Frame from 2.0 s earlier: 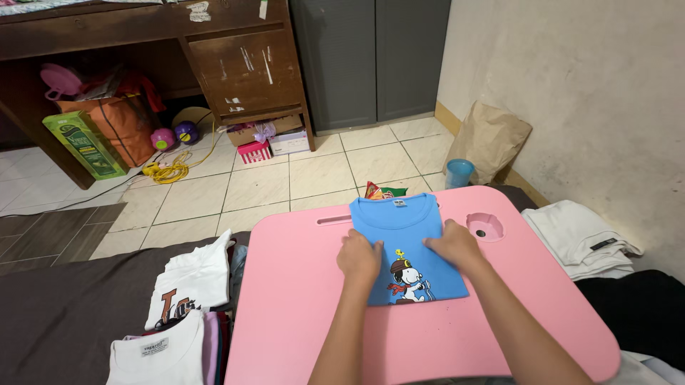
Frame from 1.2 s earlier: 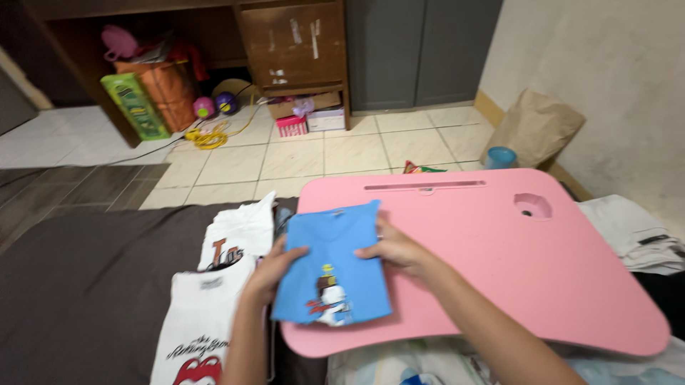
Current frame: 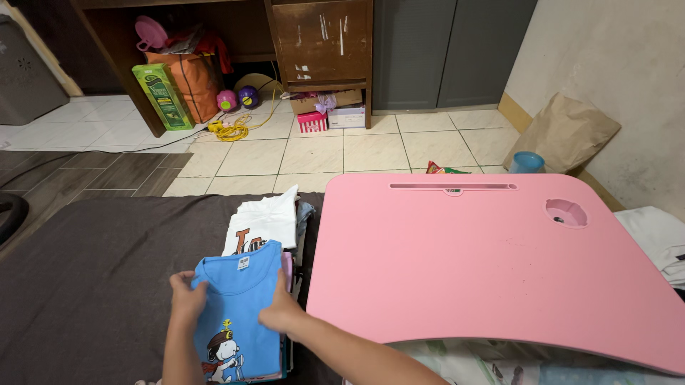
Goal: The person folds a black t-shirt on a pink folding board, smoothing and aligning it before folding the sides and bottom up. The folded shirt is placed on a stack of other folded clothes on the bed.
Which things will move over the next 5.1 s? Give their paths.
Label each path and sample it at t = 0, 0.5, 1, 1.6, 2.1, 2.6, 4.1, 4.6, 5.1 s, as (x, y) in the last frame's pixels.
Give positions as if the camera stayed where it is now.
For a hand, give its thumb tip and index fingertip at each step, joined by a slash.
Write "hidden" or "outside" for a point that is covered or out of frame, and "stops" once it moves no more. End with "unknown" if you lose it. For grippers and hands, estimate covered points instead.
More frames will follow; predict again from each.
plain black garment: hidden hidden hidden hidden (631, 301) (631, 301) (648, 277) (677, 278) (641, 300)
left hand: (206, 282)/(189, 273) (209, 281)/(210, 259) (298, 221)/(292, 211) (512, 239)/(512, 233) (627, 254)/(625, 252) (633, 252)/(628, 248) (628, 239)/(631, 206) outside/(670, 237) (638, 229)/(633, 231)
right hand: (262, 317)/(287, 269) (262, 278)/(278, 254) (335, 232)/(336, 216) (591, 250)/(580, 241) (639, 345)/(681, 314) outside outside outside outside

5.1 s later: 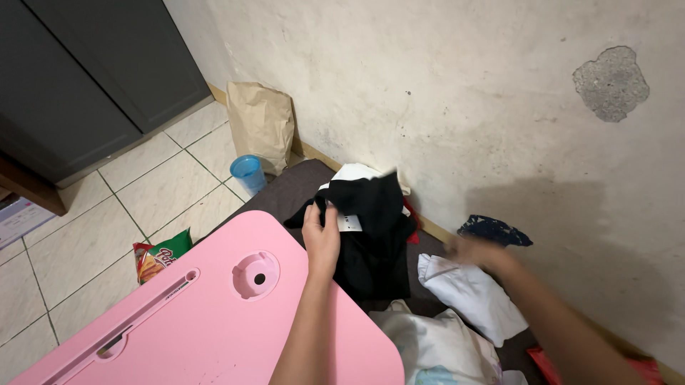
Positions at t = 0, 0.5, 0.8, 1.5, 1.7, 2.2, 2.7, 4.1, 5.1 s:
black t-shirt with white lettering: (372, 214) (372, 214) (372, 214) (378, 225) (381, 225) (525, 226) (459, 297) stops
plain black garment: (366, 265) (368, 265) (368, 267) (363, 275) (361, 276) (353, 247) (428, 235) (397, 264) (397, 264)
bright white garment: (473, 296) (481, 250) (489, 239) (360, 174) (359, 183) (359, 183) (359, 183) (317, 170) (300, 190)
left hand: (330, 204)/(332, 203) (328, 204)/(332, 204) (329, 204)/(332, 204) (328, 205)/(338, 198) (328, 198)/(349, 199) (317, 193)/(339, 198) (403, 187)/(402, 169) (282, 209)/(276, 190) (306, 199)/(290, 181)
right hand: (438, 260)/(452, 261) (484, 247)/(480, 218) (477, 229)/(475, 199) (371, 204)/(368, 161) (378, 210)/(373, 188) (568, 154)/(564, 136) (436, 206)/(417, 210) (334, 181)/(345, 147) (363, 165)/(363, 163)

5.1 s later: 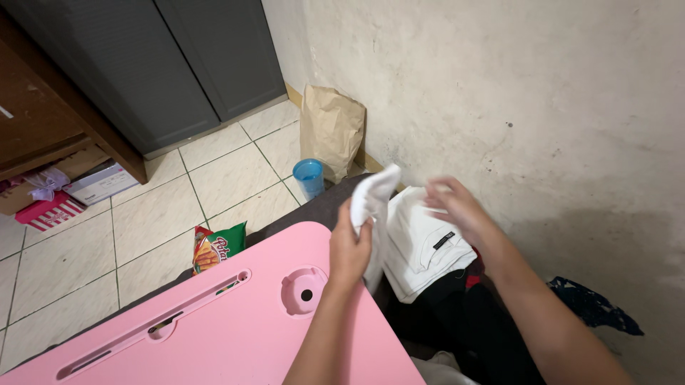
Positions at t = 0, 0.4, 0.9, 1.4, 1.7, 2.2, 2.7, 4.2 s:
bright white garment: (372, 214) (367, 211) (369, 216) (402, 224) (500, 284) (492, 293) stops
cream shirt with black neck label: (426, 244) (423, 239) (444, 184) (489, 184) (527, 161) (395, 207) (331, 187) (326, 185)
white top with thin straps: hidden hidden (448, 264) (448, 264) (448, 264) (448, 264) (391, 239) (361, 302)
red shirt with black print: (472, 278) (472, 278) (472, 278) (472, 278) (472, 278) (472, 278) (472, 278) (370, 265)
left hand: (369, 217)/(355, 195) (358, 212)/(347, 185) (357, 213)/(358, 197) (381, 231)/(397, 214) (490, 285)/(497, 255) (392, 205)/(378, 191) (336, 196)/(310, 185) (335, 196)/(308, 181)
right hand: (433, 188)/(431, 185) (444, 239)/(462, 231) (458, 153)/(473, 144) (483, 144)/(502, 127) (510, 135)/(531, 115) (436, 212)/(438, 196) (400, 268)/(403, 241) (383, 293)/(382, 263)

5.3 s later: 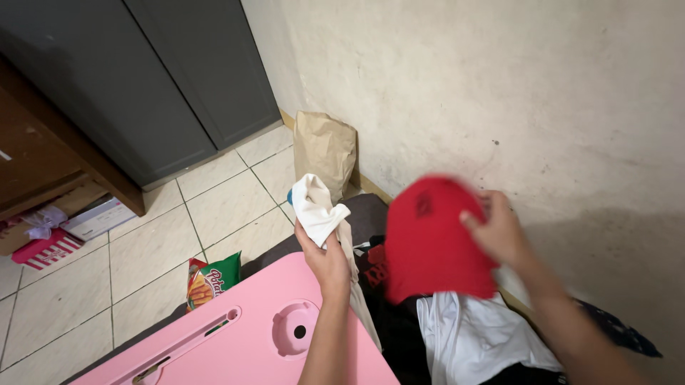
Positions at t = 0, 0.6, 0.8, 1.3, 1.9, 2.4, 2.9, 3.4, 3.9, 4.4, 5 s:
black t-shirt with white lettering: outside outside outside outside outside outside outside outside (678, 334) (419, 343) (469, 272)
plain black garment: outside outside outside outside outside outside (607, 358) (551, 376) outside stops
cream shirt with black neck label: (319, 214) (313, 212) (313, 214) (341, 210) (429, 271) (429, 271) (429, 271) (429, 271) hidden hidden hidden
white top with thin straps: hidden (352, 295) (365, 288) (398, 286) (398, 286) (398, 286) hidden hidden hidden hidden hidden
red shirt with black print: (437, 241) (457, 262) (457, 262) (457, 262) (457, 262) (457, 262) hidden hidden hidden hidden hidden
left hand: (329, 224)/(302, 211) (323, 221)/(296, 209) (321, 221)/(295, 211) (355, 221)/(326, 198) (521, 353)/(511, 326) (542, 350)/(529, 325) (515, 239)/(511, 230) (535, 280)/(493, 231) (423, 253)/(427, 238) (442, 321)/(490, 280) (443, 127)/(424, 111)
right hand: (463, 212)/(482, 192) (351, 320)/(353, 305) (374, 290)/(368, 277) (464, 288)/(458, 273) (583, 366)/(580, 356) (594, 356)/(589, 347) (684, 312)/(668, 302) outside (614, 171)/(595, 173) (433, 139)/(425, 135) (496, 192)/(496, 174)

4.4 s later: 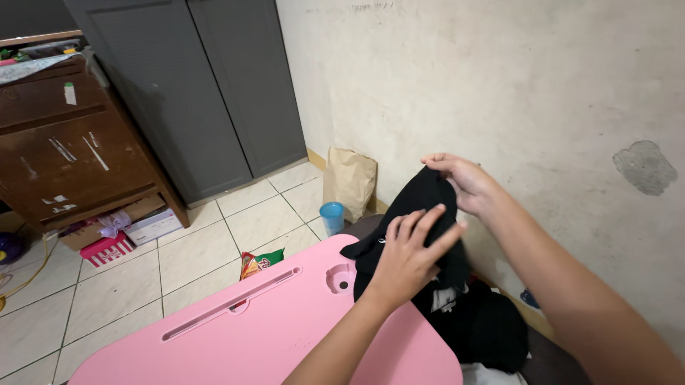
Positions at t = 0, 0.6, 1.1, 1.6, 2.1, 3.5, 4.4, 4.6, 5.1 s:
black t-shirt with white lettering: (420, 235) (450, 228) (473, 224) (470, 238) (474, 238) (458, 226) (426, 184) (423, 200) (435, 184)
left hand: (433, 266)/(459, 227) (435, 151)/(423, 143) (412, 137)/(403, 147) (419, 174)/(417, 165) (395, 185)/(398, 175) (377, 156)/(399, 134) (312, 103)/(323, 111) (318, 145)/(317, 135) (322, 122)/(317, 118)
right hand: (428, 159)/(424, 158) (473, 202)/(473, 190) (486, 189)/(495, 160) (512, 170)/(503, 173) (516, 154)/(517, 163) (536, 163)/(547, 159) (560, 95)/(547, 109) (532, 122)/(540, 127) (549, 106)/(551, 111)

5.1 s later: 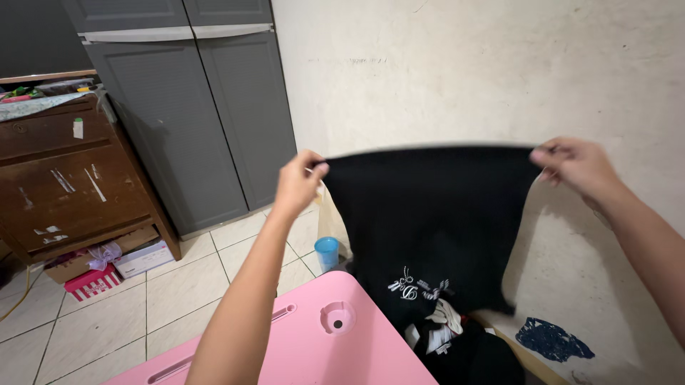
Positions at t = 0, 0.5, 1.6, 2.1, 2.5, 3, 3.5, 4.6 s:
black t-shirt with white lettering: (428, 230) (405, 246) (474, 234) (397, 221) (323, 224) (286, 354) (293, 366) outside
left hand: (325, 168)/(320, 164) (395, 167)/(393, 159) (380, 242)/(372, 236) (296, 185)/(298, 177) (201, 228)/(191, 197) outside outside outside
right hand: (531, 159)/(533, 163) (429, 195)/(433, 156) (548, 141)/(550, 136) (486, 169)/(484, 170) (403, 195)/(397, 196) (411, 351)/(401, 339) (443, 368)/(419, 350) (384, 355)/(389, 322)

